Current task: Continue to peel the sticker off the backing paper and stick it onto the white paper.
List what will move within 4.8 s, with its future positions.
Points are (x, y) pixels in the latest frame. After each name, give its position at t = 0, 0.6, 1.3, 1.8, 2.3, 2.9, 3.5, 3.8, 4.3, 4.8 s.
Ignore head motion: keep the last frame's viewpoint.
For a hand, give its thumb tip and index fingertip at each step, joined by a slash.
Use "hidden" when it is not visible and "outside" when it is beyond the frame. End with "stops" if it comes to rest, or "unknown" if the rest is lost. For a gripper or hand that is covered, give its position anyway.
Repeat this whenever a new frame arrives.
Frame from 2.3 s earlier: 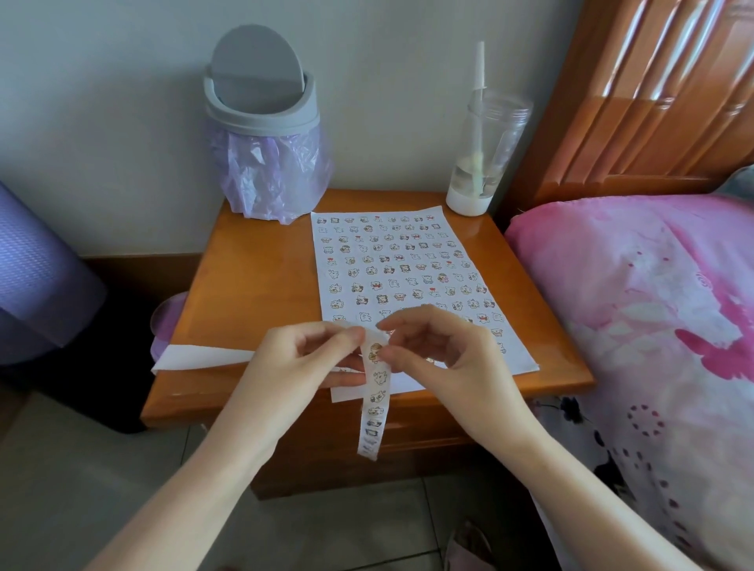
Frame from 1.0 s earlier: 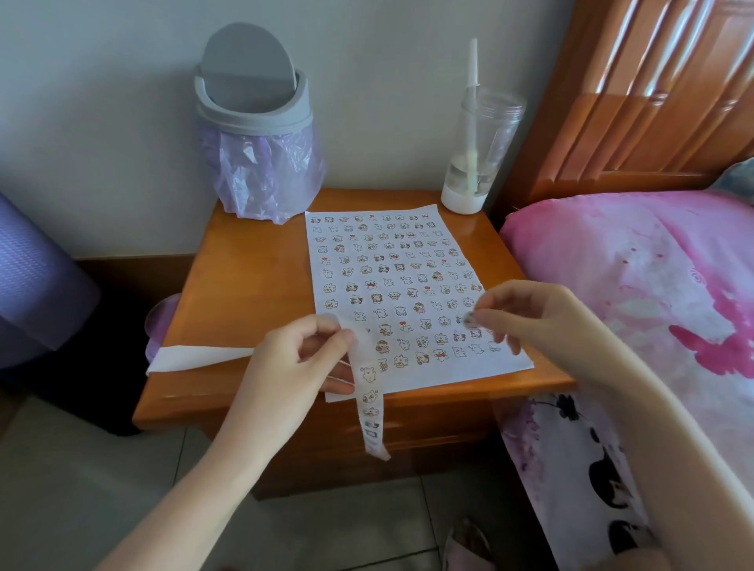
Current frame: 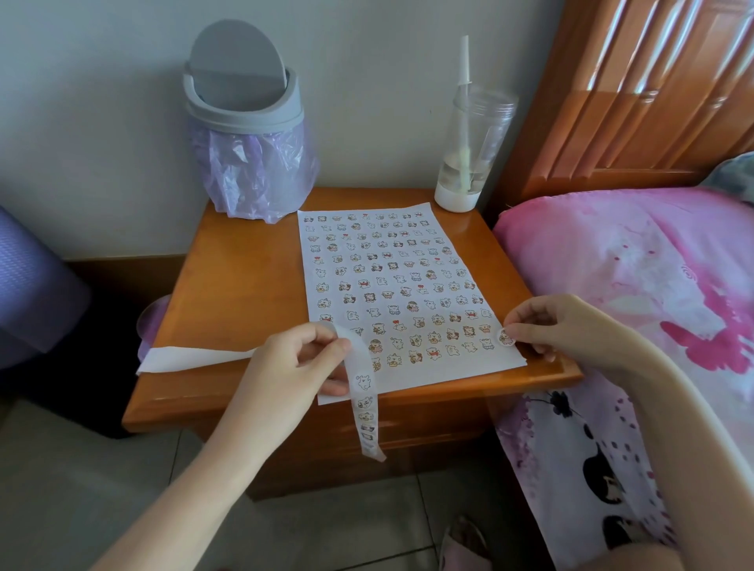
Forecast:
long sticker backing strip: (358, 353) (358, 354) (358, 355) (357, 356) (353, 346) (353, 345) (351, 346) (350, 346) (350, 347) (340, 347)
small cartoon animal sticker: (364, 381) (363, 382) (363, 383) (362, 385) (360, 373) (357, 352) (356, 352) (355, 351) (355, 352) (345, 355)
small round cartoon sticker: hidden hidden hidden hidden (365, 395) (365, 381) (364, 376) (363, 378) (362, 379) (349, 379)
small round cartoon sticker: hidden hidden hidden hidden hidden (370, 403) (365, 400) (363, 400) (364, 402) (350, 404)
left hand: (350, 342)/(354, 351) (350, 343)/(354, 348) (349, 342)/(355, 350) (350, 341)/(354, 350) (345, 334)/(356, 335) (344, 325)/(356, 331) (342, 328)/(355, 332) (344, 327)/(357, 333) (342, 329)/(358, 337) (330, 327)/(345, 339)
right hand: (501, 329)/(498, 332) (495, 331)/(495, 332) (493, 335)/(502, 323) (497, 331)/(510, 323) (418, 308)/(415, 304) (364, 354)/(357, 337) (361, 350)/(353, 337) (362, 349)/(352, 337) (362, 350)/(352, 339) (343, 352)/(347, 348)

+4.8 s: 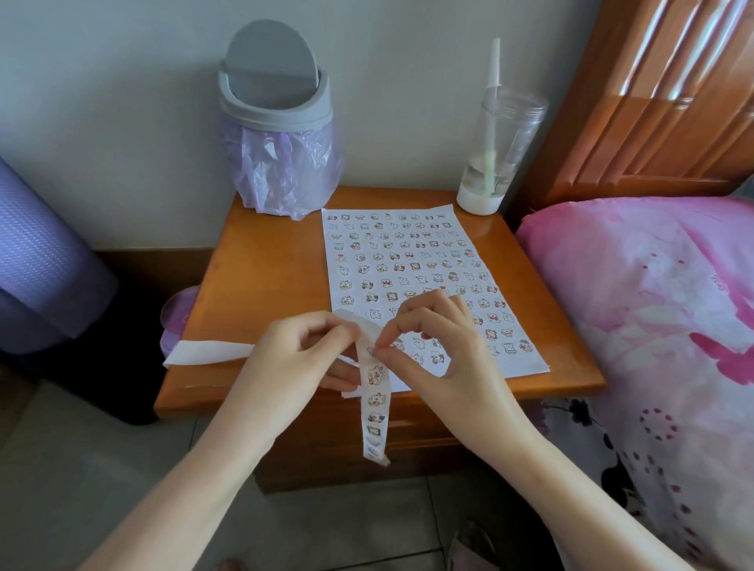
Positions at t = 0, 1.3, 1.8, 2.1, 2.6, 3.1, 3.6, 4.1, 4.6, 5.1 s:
long sticker backing strip: (368, 344) (335, 353) (334, 355) (334, 355) (335, 355) (331, 341) (348, 335) (358, 343) (360, 347) (345, 347)
small cartoon animal sticker: (373, 352) (363, 386) stops
small round cartoon sticker: (375, 376) (337, 376) (338, 376) (338, 376) (338, 376) (336, 361) (355, 353) (359, 350) (363, 354) (380, 343)
small round cartoon sticker: (376, 400) (336, 403) (337, 402) (337, 402) (337, 402) (336, 389) (360, 378) (365, 375) (365, 381) (353, 371)
left hand: (357, 324)/(372, 336) (328, 330)/(342, 345) (328, 330)/(342, 345) (328, 330)/(342, 344) (327, 330)/(340, 344) (324, 318)/(338, 332) (340, 307)/(355, 318) (355, 330)/(369, 331) (356, 332)/(366, 335) (335, 327)/(345, 341)
right hand: (371, 349)/(375, 344) (359, 373)/(360, 372) (354, 374)/(357, 372) (353, 377)/(356, 373) (352, 374)/(365, 353) (365, 348)/(368, 345) (364, 347)/(357, 335) (366, 345)/(357, 332) (365, 348)/(361, 343) (385, 334)/(383, 337)

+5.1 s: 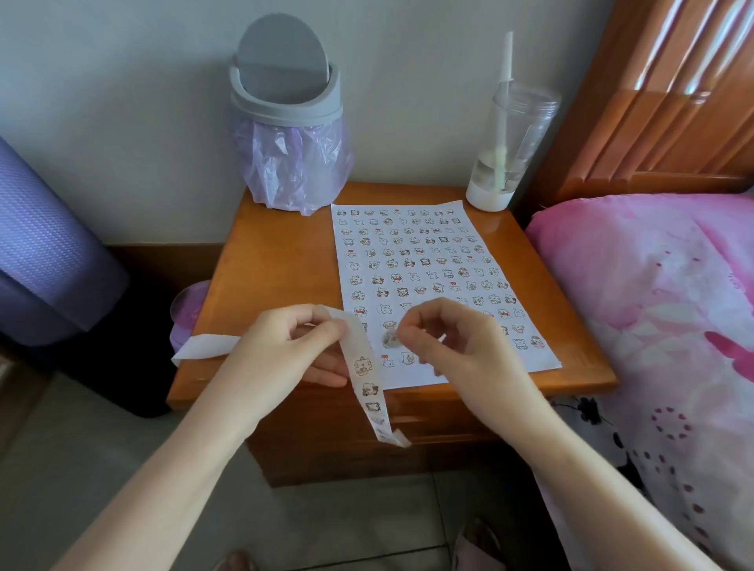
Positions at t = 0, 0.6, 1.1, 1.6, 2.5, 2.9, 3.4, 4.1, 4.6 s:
long sticker backing strip: (356, 341) (351, 357) (350, 357) (350, 356) (347, 354) (359, 341) (373, 339) stops
small round cartoon sticker: (391, 338) (396, 379) stops
small round cartoon sticker: (363, 366) (356, 383) (355, 382) (356, 382) (352, 381) (366, 362) (378, 348) stops
small dark cartoon sticker: (370, 390) (357, 407) (355, 406) (355, 406) (352, 403) (375, 389) (386, 374) stops
small square cartoon sticker: (373, 406) (356, 424) (353, 424) (353, 423) (348, 421) (380, 410) (388, 394) stops
left hand: (346, 322)/(355, 335) (347, 337)/(356, 351) (345, 337)/(354, 349) (345, 337)/(352, 350) (341, 336)/(348, 352) (351, 321)/(363, 328) (374, 325)/(386, 334) (376, 326)/(386, 335) (377, 325)/(388, 328)
right hand: (396, 329)/(394, 332) (392, 365)/(393, 367) (391, 363)/(391, 365) (390, 366)/(397, 350) (396, 361)/(402, 354) (375, 355)/(376, 345) (388, 344)/(377, 329) stops

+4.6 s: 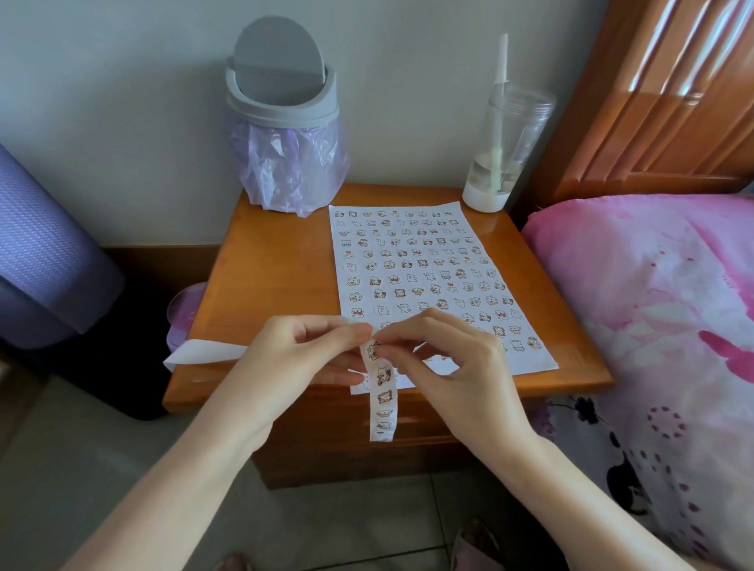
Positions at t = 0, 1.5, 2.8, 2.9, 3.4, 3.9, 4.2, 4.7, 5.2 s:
long sticker backing strip: (372, 344) (358, 360) (358, 360) (358, 361) (357, 343) (376, 341) stops
small round cartoon sticker: (375, 351) (414, 373) stops
small dark cartoon sticker: (383, 377) (364, 391) (364, 390) (364, 390) (365, 364) (381, 350) stops
small square cartoon sticker: (385, 398) (363, 413) (362, 413) (363, 413) (373, 389) (386, 375) (384, 378) stops
small round cartoon sticker: hidden hidden hidden hidden (379, 409) (389, 398) (380, 397) (394, 400) (391, 403)
left hand: (373, 326)/(385, 329) (354, 342)/(362, 357) (356, 342)/(360, 359) (356, 341)/(360, 358) (348, 320)/(364, 327) (370, 325)/(383, 334) (372, 328)/(386, 341) (373, 324)/(389, 333) (374, 328)/(386, 341)
right hand: (384, 347)/(375, 333) (411, 361)/(410, 361) (406, 355)/(420, 348) (402, 362)/(417, 348) (373, 361)/(374, 348) (386, 347)/(381, 335) (387, 348)/(383, 343) (389, 345)/(385, 333) (386, 350)/(383, 345)

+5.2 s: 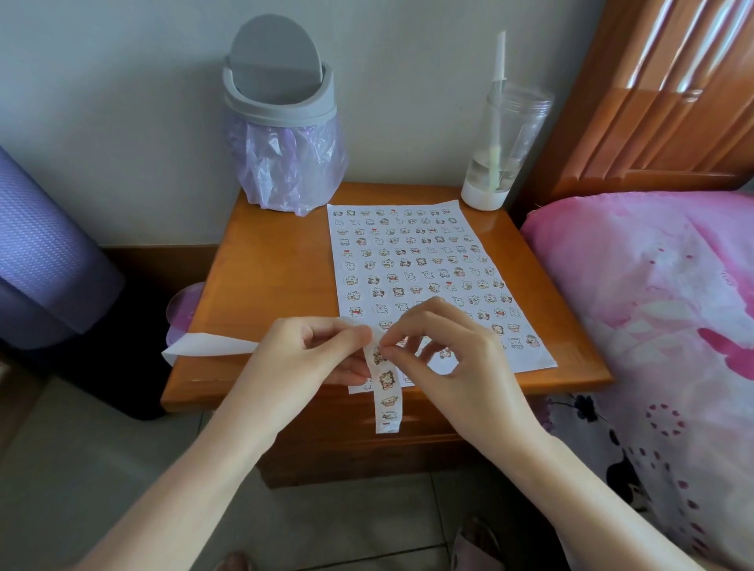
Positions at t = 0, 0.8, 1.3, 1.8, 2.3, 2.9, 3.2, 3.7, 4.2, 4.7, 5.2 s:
long sticker backing strip: (375, 344) (364, 356) (365, 357) (365, 358) (365, 358) (365, 347) (373, 336) (384, 338) (381, 341) (376, 351) (373, 354)
small dark cartoon sticker: (379, 354) (437, 367) (434, 372) stops
small square cartoon sticker: (386, 379) (374, 385) (374, 389) (373, 390) (373, 389) (372, 373) (385, 357) (390, 351) (395, 346) (456, 361) (454, 367)
small round cartoon sticker: (389, 401) (371, 410) (371, 413) (370, 414) (371, 414) (371, 399) (393, 382) (392, 376) (390, 370) (385, 382) (382, 386)
left hand: (372, 327)/(384, 340) (360, 339)/(372, 348) (359, 341)/(370, 351) (360, 341)/(369, 349) (358, 341)/(369, 352) (357, 325)/(370, 332) (361, 311)/(377, 322) (379, 331)/(389, 337) (372, 325)/(379, 337) (366, 337)/(374, 343) (366, 342)/(369, 349)
right hand: (383, 348)/(381, 343) (429, 352)/(429, 352) (426, 358)/(426, 358) (423, 362)/(425, 360) (417, 363)/(433, 347) (418, 329)/(416, 331) (387, 356)/(384, 342) (395, 347)/(391, 335) (401, 339)/(400, 341) (448, 350)/(448, 350) (445, 356)/(445, 354)

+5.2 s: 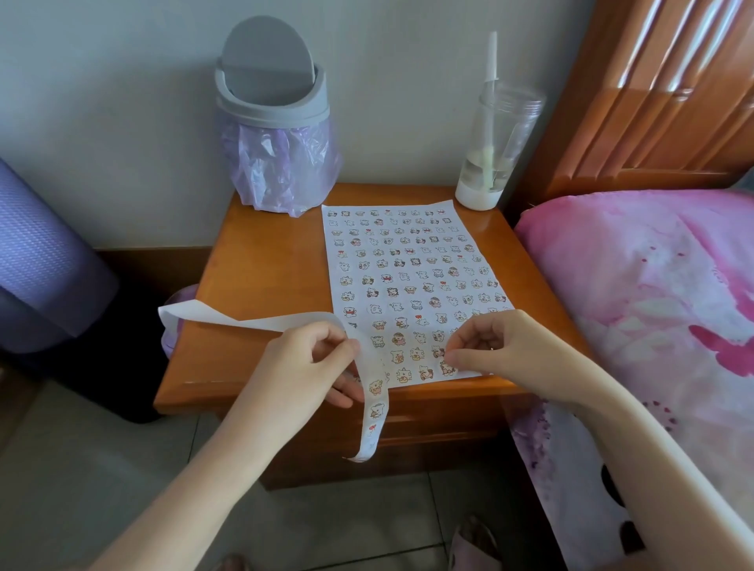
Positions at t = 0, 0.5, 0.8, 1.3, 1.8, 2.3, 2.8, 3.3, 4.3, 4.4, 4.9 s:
long sticker backing strip: (366, 354) (366, 355) (366, 355) (365, 355) (366, 355) (371, 337) (380, 338) (381, 341) (381, 344) (381, 344) (374, 347)
small round cartoon sticker: (376, 386) (376, 386) (376, 386) (376, 387) (375, 387) (384, 360) (386, 353) (386, 354) (386, 357) (385, 357) (422, 332)
left hand: (360, 342)/(363, 350) (360, 343)/(363, 347) (359, 341)/(363, 348) (359, 343)/(362, 349) (360, 342)/(366, 348) (361, 314)/(375, 325) (376, 332)/(384, 344) (374, 332)/(386, 343) (379, 333)/(390, 342) (377, 334)/(389, 342) (364, 332)/(374, 341)
right hand: (438, 356)/(438, 354) (436, 357)/(438, 355) (435, 357)/(436, 355) (432, 364)/(447, 346) (438, 352)/(443, 342) (389, 353)/(386, 342) (393, 350)/(385, 340) (395, 346)/(393, 349) (391, 347)/(391, 347) (387, 348)/(389, 348) (424, 327)/(424, 324)

